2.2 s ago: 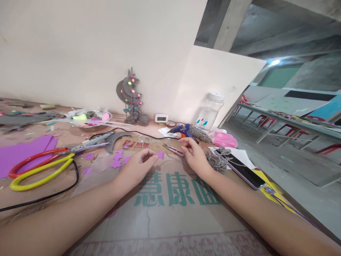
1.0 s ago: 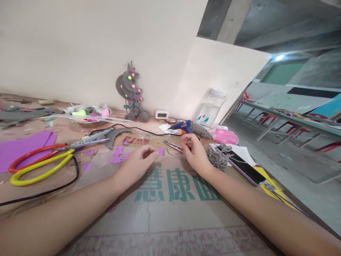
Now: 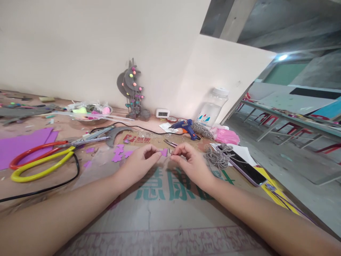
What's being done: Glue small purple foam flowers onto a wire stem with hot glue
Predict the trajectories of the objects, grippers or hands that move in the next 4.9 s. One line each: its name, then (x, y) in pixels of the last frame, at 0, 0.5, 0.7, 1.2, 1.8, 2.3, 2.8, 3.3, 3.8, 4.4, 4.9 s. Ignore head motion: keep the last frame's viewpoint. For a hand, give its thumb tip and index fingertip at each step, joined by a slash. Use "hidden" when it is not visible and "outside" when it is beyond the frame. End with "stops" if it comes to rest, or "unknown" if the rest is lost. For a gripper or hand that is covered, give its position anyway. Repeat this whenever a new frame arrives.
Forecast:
small purple foam flower: (164, 152) (165, 152) (165, 153) (165, 153) (166, 154) (166, 154) (166, 155) (162, 150) (159, 146) (163, 151) (172, 160)
left hand: (162, 153)/(161, 158) (162, 154)/(161, 158) (162, 154)/(161, 159) (162, 154)/(160, 158) (162, 155)/(162, 158) (164, 155)/(162, 161) (163, 157)/(161, 162) (160, 152)/(158, 157) (157, 147)/(155, 153) (161, 153)/(160, 158) (169, 164)/(169, 161)
right hand: (173, 156)/(175, 156) (177, 155)/(175, 157) (177, 156)/(176, 158) (172, 155)/(176, 167) (175, 154)/(170, 162) (168, 157)/(168, 159) (168, 156)/(172, 165) (171, 152)/(169, 165) (170, 154)/(173, 159) (168, 159)/(167, 161) (170, 160)/(174, 166)

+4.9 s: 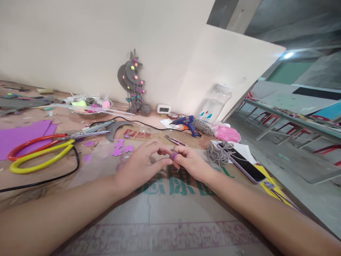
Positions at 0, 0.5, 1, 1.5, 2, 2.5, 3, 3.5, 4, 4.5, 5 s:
small purple foam flower: (174, 156) (174, 152) (174, 150) (174, 154) (172, 156) (171, 156) (170, 156) (167, 150) (167, 152) (166, 151) (168, 154)
left hand: (171, 159)/(171, 156) (169, 160)/(171, 160) (162, 161)/(165, 163) (171, 161)/(173, 159) (163, 161)/(167, 162) (165, 152)/(160, 162) (167, 156)/(168, 162) (163, 150)/(164, 155) (161, 148)/(166, 141) (167, 153)/(168, 151) (166, 153)/(166, 155)
right hand: (172, 156)/(175, 162) (171, 156)/(176, 162) (170, 154)/(176, 161) (174, 158)/(176, 165) (167, 160)/(176, 166) (170, 156)/(176, 164) (168, 155)/(176, 162) (175, 146)/(174, 157) (170, 152)/(167, 156) (169, 153)/(170, 158) (176, 147)/(171, 155)

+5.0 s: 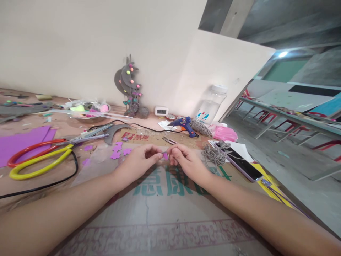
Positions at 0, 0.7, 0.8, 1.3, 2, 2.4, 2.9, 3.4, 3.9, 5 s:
small purple foam flower: (165, 156) (165, 153) (164, 153) (164, 155) (159, 153) (159, 153) (159, 155) (159, 155) (161, 151) (164, 157)
small pink thread snips: (172, 142) (172, 142) (172, 142) (171, 143) (171, 150) (168, 153) (168, 153) (167, 154) (175, 141) (177, 143)
left hand: (162, 154)/(163, 156) (164, 154)/(164, 155) (163, 154)/(162, 156) (164, 158)/(162, 156) (157, 156)/(157, 157) (157, 157)/(158, 157) (157, 158)/(158, 159) (157, 158)/(159, 159) (160, 152)/(159, 156) (163, 154)/(165, 156)
right hand: (172, 149)/(168, 156) (168, 154)/(167, 157) (172, 147)/(172, 150) (176, 146)/(170, 142) (174, 153)/(168, 145) (173, 155)/(167, 148) (173, 156)/(166, 150) (173, 155)/(166, 148) (178, 142)/(173, 135) (168, 156)/(168, 160)

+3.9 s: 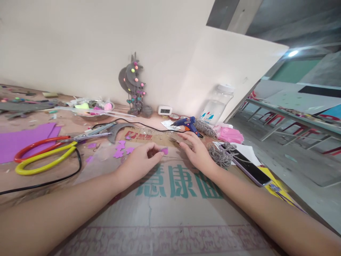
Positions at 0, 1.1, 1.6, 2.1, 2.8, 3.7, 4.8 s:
small purple foam flower: (165, 151) (168, 157) (171, 160) (169, 155) (167, 153) (156, 139) (154, 138)
blue hot glue gun: (188, 122) (188, 122) (188, 122) (188, 122) (188, 123) (189, 147) (183, 154)
left hand: (164, 152)/(162, 157) (168, 154)/(169, 157) (169, 159)/(169, 164) (166, 153)/(167, 159) (165, 151)/(165, 155) (155, 137)/(153, 144) (153, 136)/(152, 141)
right hand: (182, 142)/(177, 135) (172, 156)/(172, 160) (172, 154)/(172, 160) (179, 146)/(178, 146) (192, 136)/(192, 127) (179, 151)/(182, 150) (175, 162)/(180, 158)

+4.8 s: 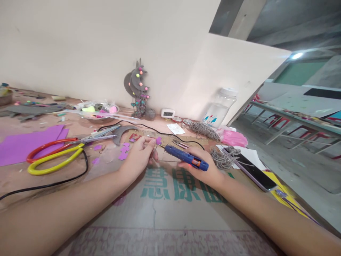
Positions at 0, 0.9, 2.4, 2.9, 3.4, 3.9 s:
blue hot glue gun: (186, 157) (185, 157) (186, 156) (186, 155) (194, 138) (194, 126)
right hand: (179, 165)/(184, 162) (177, 165)/(185, 161) (177, 163)/(186, 160) (178, 161)/(185, 158) (188, 143)/(190, 140) (191, 128)/(192, 129)

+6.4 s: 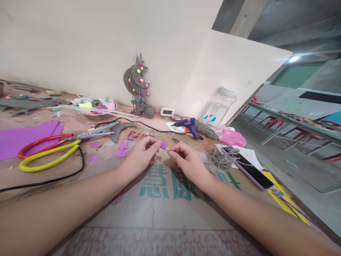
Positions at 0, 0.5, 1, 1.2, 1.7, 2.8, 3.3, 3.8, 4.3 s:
small purple foam flower: (164, 144) (163, 144) (164, 145) (167, 151) (170, 151) (170, 152) (166, 146) stops
left hand: (162, 142)/(159, 147) (162, 141)/(159, 147) (163, 142)/(160, 147) (167, 148)/(163, 153) (169, 151)/(166, 156) (169, 149)/(167, 155) (165, 144)/(162, 150) (168, 147)/(164, 153) (169, 152)/(167, 154)

